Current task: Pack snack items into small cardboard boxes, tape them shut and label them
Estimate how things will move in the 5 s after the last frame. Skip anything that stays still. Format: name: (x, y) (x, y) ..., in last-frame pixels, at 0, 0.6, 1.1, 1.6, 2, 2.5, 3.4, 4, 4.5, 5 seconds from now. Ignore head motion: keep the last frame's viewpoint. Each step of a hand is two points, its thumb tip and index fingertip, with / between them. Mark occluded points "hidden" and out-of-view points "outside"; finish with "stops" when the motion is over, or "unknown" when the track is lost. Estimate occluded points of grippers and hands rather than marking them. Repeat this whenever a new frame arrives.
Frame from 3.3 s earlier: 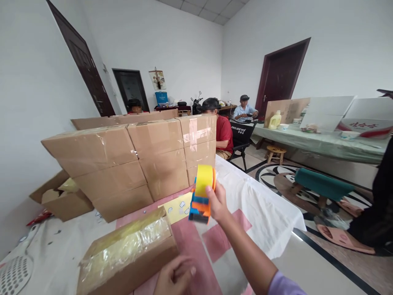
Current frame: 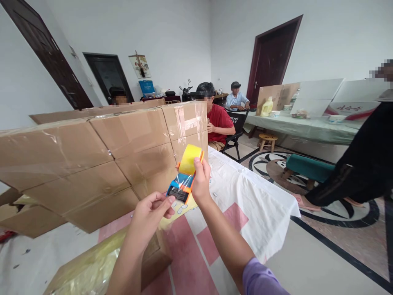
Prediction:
orange and blue tape dispenser: (186, 173) (186, 174) (186, 174) (184, 176) (183, 178) (182, 178) (184, 176) (184, 177) (210, 162) (206, 202)
strip of clear tape: hidden hidden hidden hidden hidden hidden hidden hidden (151, 240) (151, 219)
right hand: (196, 157)/(188, 160) (197, 155)/(190, 157) (200, 154)/(193, 157) (202, 155)/(193, 160) (202, 156)/(192, 161) (200, 156)/(191, 160) (194, 157)/(183, 161) (191, 157)/(181, 161) (218, 149)/(210, 151) (207, 188)/(203, 192)

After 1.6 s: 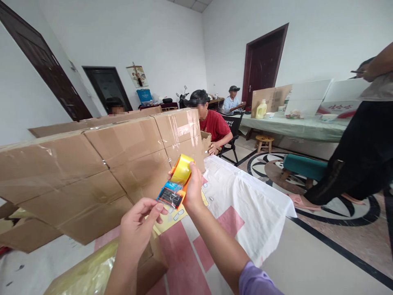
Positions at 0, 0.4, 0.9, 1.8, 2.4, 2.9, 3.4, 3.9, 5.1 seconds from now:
orange and blue tape dispenser: (177, 181) (176, 183) (176, 184) (178, 182) (177, 183) (204, 166) (202, 207) stops
strip of clear tape: hidden hidden hidden hidden hidden (141, 246) (142, 226) (166, 221) outside
left hand: (161, 203)/(160, 210) (162, 207)/(158, 211) (166, 208)/(157, 213) (168, 206)/(159, 208) (164, 208)/(154, 214) (153, 217)/(151, 222) (142, 201)/(140, 205) (159, 211)/(157, 215) outside
right hand: (192, 160)/(184, 165) (191, 161)/(183, 166) (190, 161)/(182, 166) (186, 163)/(176, 167) (182, 163)/(174, 167) (210, 154)/(202, 156) (201, 192)/(198, 197) (196, 221)/(197, 217) outside

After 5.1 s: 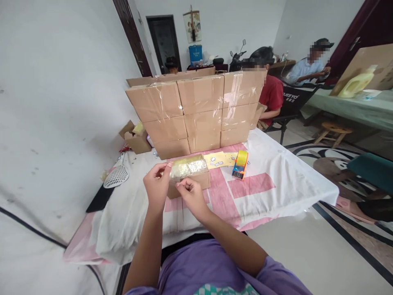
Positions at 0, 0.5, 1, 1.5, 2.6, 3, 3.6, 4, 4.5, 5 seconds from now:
strip of clear tape: (174, 175) (166, 175) (160, 175) (162, 176) hidden hidden hidden hidden hidden hidden
small blue-edged white label: hidden hidden hidden hidden hidden (212, 162) (215, 167) (208, 174) (209, 173) (216, 172)
left hand: (170, 165)/(171, 167) (161, 163)/(161, 165) (156, 164)/(157, 166) (160, 166)/(159, 168) (161, 178)/(163, 172) (159, 179)/(162, 173) (158, 178)/(159, 173) stops
right hand: (177, 183)/(182, 192) (165, 179)/(170, 189) (162, 181)/(161, 184) (173, 199)/(171, 196) (214, 158)/(211, 157) (212, 161)/(211, 160) (215, 165)/(216, 167) (210, 172)/(209, 174) (210, 171)/(210, 174) (217, 169)/(218, 171)

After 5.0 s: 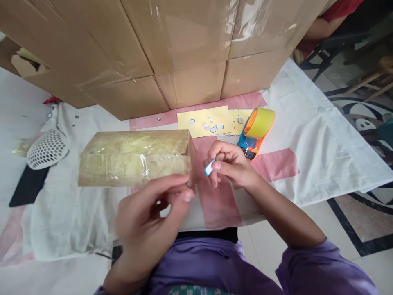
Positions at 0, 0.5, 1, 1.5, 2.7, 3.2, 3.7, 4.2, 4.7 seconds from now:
small taped cardboard box: (136, 159) (136, 159) (136, 159) (136, 159) hidden hidden (126, 181) (133, 170) (136, 170)
small blue-edged white label: (209, 168) (208, 180) (212, 181) (206, 179) (192, 167) (190, 177) (186, 188) (186, 171) (188, 171)
right hand: (211, 165)/(213, 163) (209, 179)/(209, 172) (211, 183)/(213, 175) (208, 183)/(210, 175) (195, 167)/(196, 168) (192, 180)/(192, 181) (189, 188)/(192, 188) (189, 172)/(192, 174) (191, 173)/(186, 171)

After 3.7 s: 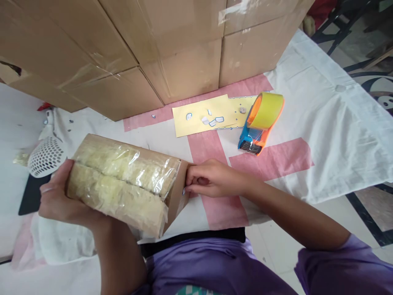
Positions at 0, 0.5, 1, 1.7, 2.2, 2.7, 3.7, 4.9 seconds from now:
small taped cardboard box: (125, 184) (130, 173) (133, 172) (136, 170) (139, 167) (141, 167) (145, 164) (144, 169)
small blue-edged white label: (184, 191) (184, 172) (186, 172) hidden hidden hidden hidden hidden
left hand: (47, 190)/(71, 161) (65, 183)/(67, 160) (65, 185)/(69, 162) unknown
right hand: (187, 191)/(191, 190) (187, 173)/(191, 175) (189, 173)/(184, 172) (186, 173)/(182, 179) (183, 182)/(182, 188) (186, 176)/(180, 179) (187, 169)/(183, 161) (187, 184)/(189, 136)

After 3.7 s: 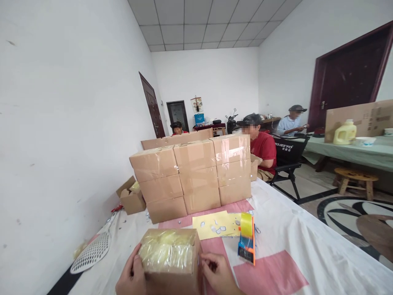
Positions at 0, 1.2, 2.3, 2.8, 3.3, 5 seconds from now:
small taped cardboard box: (170, 258) (169, 262) (204, 209) (278, 187) (266, 188) (266, 188)
left hand: (135, 256)/(137, 247) (135, 258)/(138, 247) (179, 194)/(176, 185) (199, 210)/(200, 208) (111, 221)/(109, 221) unknown
right hand: (198, 260)/(195, 260) (197, 280)/(201, 237) (219, 249)/(242, 206) (278, 202)/(303, 195) (223, 200)/(229, 194) unknown

